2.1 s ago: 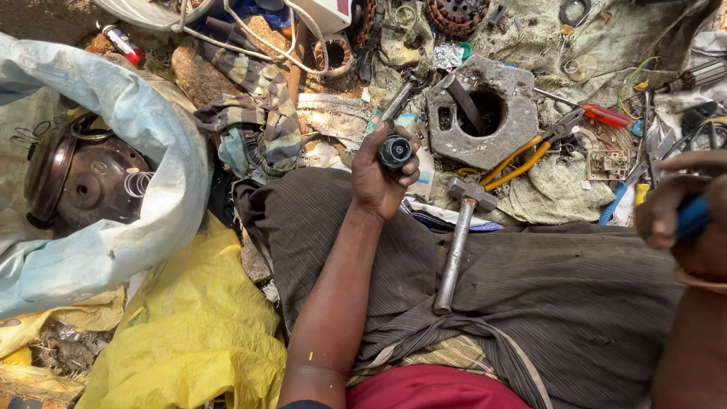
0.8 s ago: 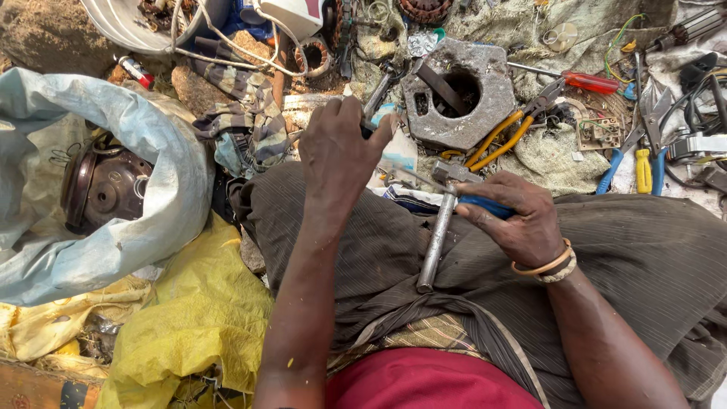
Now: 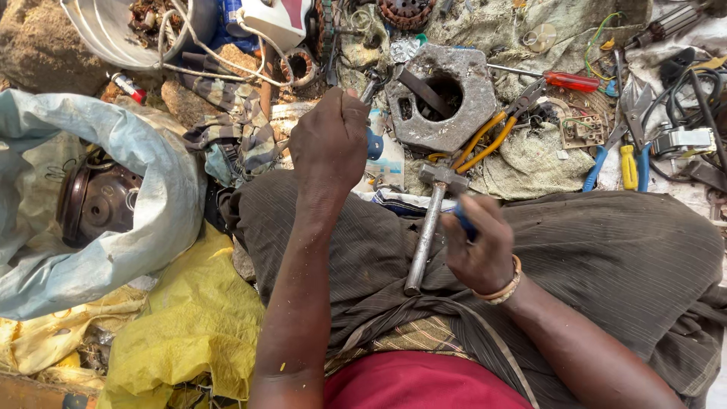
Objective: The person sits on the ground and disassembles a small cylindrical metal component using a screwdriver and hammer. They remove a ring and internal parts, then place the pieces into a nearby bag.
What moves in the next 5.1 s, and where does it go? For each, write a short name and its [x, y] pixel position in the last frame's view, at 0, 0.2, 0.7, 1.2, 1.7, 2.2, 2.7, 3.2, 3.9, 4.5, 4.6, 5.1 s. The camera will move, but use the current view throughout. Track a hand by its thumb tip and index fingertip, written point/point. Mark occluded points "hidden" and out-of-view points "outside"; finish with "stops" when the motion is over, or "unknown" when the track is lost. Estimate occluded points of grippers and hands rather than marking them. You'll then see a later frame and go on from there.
small blue cylindrical metal component: [371, 144] [357, 139] [365, 140] [375, 141] [386, 146] [386, 146] [394, 163] [395, 171] [390, 163] [386, 154] [380, 158] [429, 183]
blue-handled screwdriver: [461, 216] [451, 209] [440, 212] [441, 212] [440, 212] [435, 205] [441, 213] [454, 224] [442, 213] [437, 221] [450, 216] [457, 199]
left hand: [353, 90]/[351, 121] [341, 78]/[348, 111] [347, 91]/[367, 112] [358, 98]/[375, 113] [361, 107]/[384, 125] [351, 118]/[378, 125] [369, 127]/[388, 138] [368, 136]/[390, 147] [357, 139]/[384, 148] [363, 128]/[373, 139] [375, 128]/[374, 142] [428, 145]/[426, 168]
right hand: [439, 214]/[448, 190] [438, 215]/[448, 188] [430, 220]/[433, 199] [431, 221]/[434, 199] [436, 225]/[432, 197] [436, 226]/[430, 197] [446, 220]/[432, 198] [459, 225]/[439, 212] [445, 225]/[434, 205] [435, 230]/[435, 208] [436, 226]/[443, 202] [429, 205]/[440, 170]

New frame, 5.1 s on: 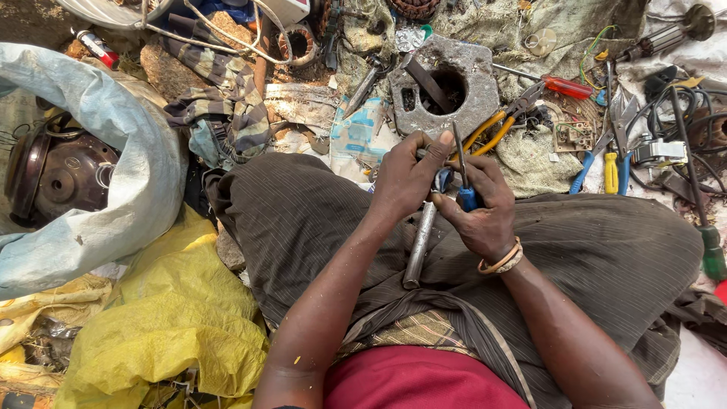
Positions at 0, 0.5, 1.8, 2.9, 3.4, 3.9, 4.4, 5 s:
small blue cylindrical metal component: [441, 176] [398, 142] [415, 140] [411, 115] [414, 122] [416, 118] [417, 115] [411, 121]
blue-handled screwdriver: [467, 195] [458, 124] [556, 141] stops
metal-handled hammer: [425, 225] [425, 225] [425, 225] [437, 215] [459, 208] [426, 145] [429, 146] [446, 139]
left hand: [446, 138]/[435, 162] [380, 122]/[391, 130] [400, 115]/[416, 121] [416, 109]/[401, 105] [416, 135]/[410, 104] [403, 126]/[409, 104] [410, 133]/[407, 119] [415, 133]/[400, 120]
right hand: [438, 199]/[453, 164] [412, 110]/[427, 100] [440, 138]/[435, 125] [428, 217]/[453, 198] [455, 204]/[459, 199] [429, 166]/[447, 122] [433, 171]/[448, 134] [441, 163]/[463, 125]

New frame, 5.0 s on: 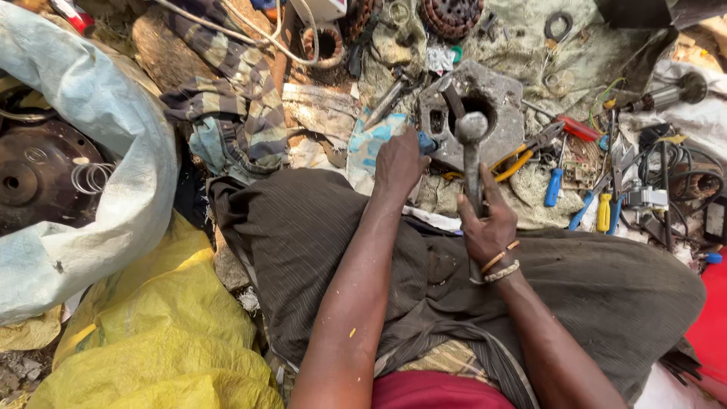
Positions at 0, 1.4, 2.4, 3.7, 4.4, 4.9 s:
small blue cylindrical metal component: [425, 143] [417, 125] [416, 135] hidden hidden hidden
metal-handled hammer: [473, 173] [472, 235] [458, 243] stops
left hand: [427, 156]/[413, 141] [433, 137]/[411, 113] [398, 115]/[414, 107] [290, 70]/[296, 63] [347, 83]/[338, 77] [322, 84]/[308, 84]
right hand: [461, 194]/[489, 160] [460, 239]/[474, 212] [479, 197]/[498, 111] outside outside outside

